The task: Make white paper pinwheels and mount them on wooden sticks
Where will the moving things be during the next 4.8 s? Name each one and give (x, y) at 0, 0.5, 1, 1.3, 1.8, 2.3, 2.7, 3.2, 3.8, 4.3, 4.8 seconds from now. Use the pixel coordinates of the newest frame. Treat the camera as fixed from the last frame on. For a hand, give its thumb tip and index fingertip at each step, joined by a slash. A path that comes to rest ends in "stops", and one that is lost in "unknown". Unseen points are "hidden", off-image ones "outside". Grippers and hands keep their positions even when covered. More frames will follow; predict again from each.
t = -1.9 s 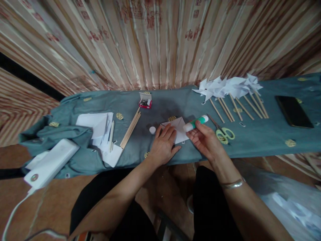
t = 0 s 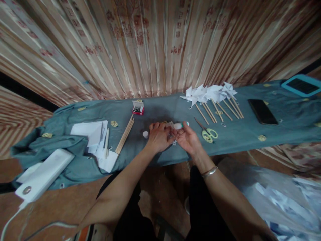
green and white glue stick: (182, 125) (182, 125) (181, 125) (184, 125) (179, 126) (175, 128) (171, 129) (170, 129) (169, 130) (171, 131) (173, 129)
white paper square with diagonal cuts: (170, 131) (169, 134) (166, 133) (166, 135) (165, 135) (163, 137) stops
left hand: (174, 138)/(170, 132) (174, 137)/(171, 128) (172, 148)/(170, 135) (173, 153)/(169, 140) stops
right hand: (181, 121)/(182, 126) (182, 120)/(181, 125) (182, 121)/(181, 126) (185, 121)/(182, 125) (172, 129)/(175, 130) (168, 133)/(171, 132) (165, 134)/(170, 132) (164, 134)/(169, 132) (164, 136)/(167, 133) (166, 137)/(169, 133) (168, 135)/(171, 133)

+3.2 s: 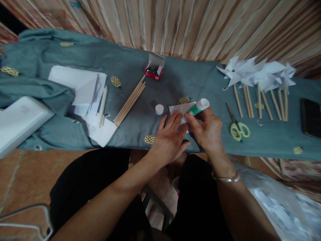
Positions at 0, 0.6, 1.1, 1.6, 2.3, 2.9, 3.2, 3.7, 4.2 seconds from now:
green and white glue stick: (196, 109) (194, 110) (197, 111) (200, 110) (198, 107) (200, 109) (224, 105) (226, 107) (211, 111)
white glue stick cap: (160, 109) (160, 109) (160, 109) (160, 109) (160, 109) (160, 109) (160, 109) (159, 108) (172, 103)
white paper square with diagonal cuts: (183, 116) (183, 116) (183, 116) (183, 117) (183, 117) (184, 117) (188, 116) (198, 119) (198, 119)
left hand: (188, 143)/(188, 125) (188, 143)/(188, 125) (188, 143)/(189, 124) (188, 143)/(189, 126) (188, 143)/(189, 126) (189, 143)/(189, 126) (191, 144)/(190, 123) (160, 114)/(162, 99) (175, 109)/(173, 100)
right hand: (186, 114)/(191, 113) (185, 116)/(188, 114) (187, 118)/(189, 114) (190, 116)/(193, 115) (187, 114)/(190, 111) (192, 114)/(194, 113) (227, 102)/(221, 105) (237, 102)/(222, 106) (221, 110)/(216, 110)

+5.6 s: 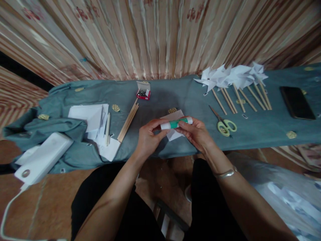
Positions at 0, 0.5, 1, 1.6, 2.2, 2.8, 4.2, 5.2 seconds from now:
green and white glue stick: (178, 123) (169, 124) (152, 121) stops
white glue stick cap: (164, 126) (156, 129) (149, 128) (142, 127) stops
white paper square with diagonal cuts: (175, 130) (175, 130) (175, 130) (178, 121) (185, 121) (186, 120) (181, 124) (181, 124)
left hand: (169, 130)/(169, 122) (162, 131)/(162, 123) (155, 130)/(151, 118) (170, 137)/(172, 127) (177, 139)/(182, 131) (181, 137)/(183, 135) (179, 139)/(179, 139) (179, 136)/(177, 137)
right hand: (180, 123)/(180, 122) (175, 124)/(175, 122) (185, 132)/(181, 128) (189, 131)/(186, 120) (200, 130)/(194, 122) (192, 137)/(185, 132) (184, 136)/(183, 137) (185, 137)/(182, 136)

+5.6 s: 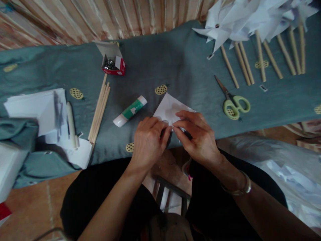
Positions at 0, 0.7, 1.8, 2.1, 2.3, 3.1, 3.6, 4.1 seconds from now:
white paper square with diagonal cuts: (171, 114) (171, 114) (169, 115) (169, 116) (170, 116) (170, 118) (171, 118) (176, 128)
left hand: (171, 127)/(168, 129) (170, 127)/(167, 130) (170, 133)/(173, 129) (170, 133)/(173, 129) (169, 133)/(173, 128) (177, 139)/(175, 130) (179, 136)/(178, 133) (172, 150)/(177, 146)
right hand: (177, 128)/(172, 129) (178, 129)/(168, 124) (181, 124)/(171, 121) (180, 127)/(168, 122) (185, 122)/(174, 114) (198, 128)/(188, 121) (202, 134)/(190, 126) (187, 147)/(181, 145)

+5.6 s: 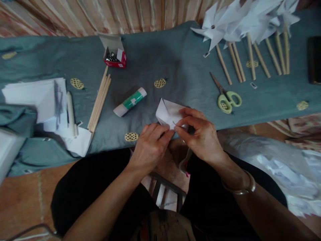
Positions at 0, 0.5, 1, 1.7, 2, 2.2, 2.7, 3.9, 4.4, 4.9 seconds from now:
right hand: (178, 127)/(176, 128) (179, 127)/(176, 128) (179, 126)/(173, 125) (177, 128)/(171, 125) (174, 129)/(170, 124) (172, 130)/(166, 125) (195, 121)/(184, 106) (190, 136)/(183, 129) (182, 126)/(179, 125) (177, 125)/(173, 120)

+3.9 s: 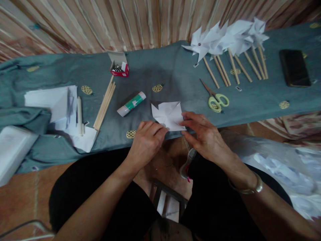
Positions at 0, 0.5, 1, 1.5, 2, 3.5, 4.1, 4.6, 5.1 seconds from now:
white paper square with diagonal cuts: (169, 117) (167, 117) (166, 117) (166, 116) (166, 116) (166, 115) (167, 114) (168, 113) (168, 110)
right hand: (185, 131)/(178, 126) (177, 123)/(175, 122) (173, 122)/(169, 118) (172, 121)/(170, 115) (173, 121)/(170, 115) (172, 128)/(166, 121) (175, 128)/(167, 120) (176, 125)/(167, 121) (181, 120)/(171, 113)

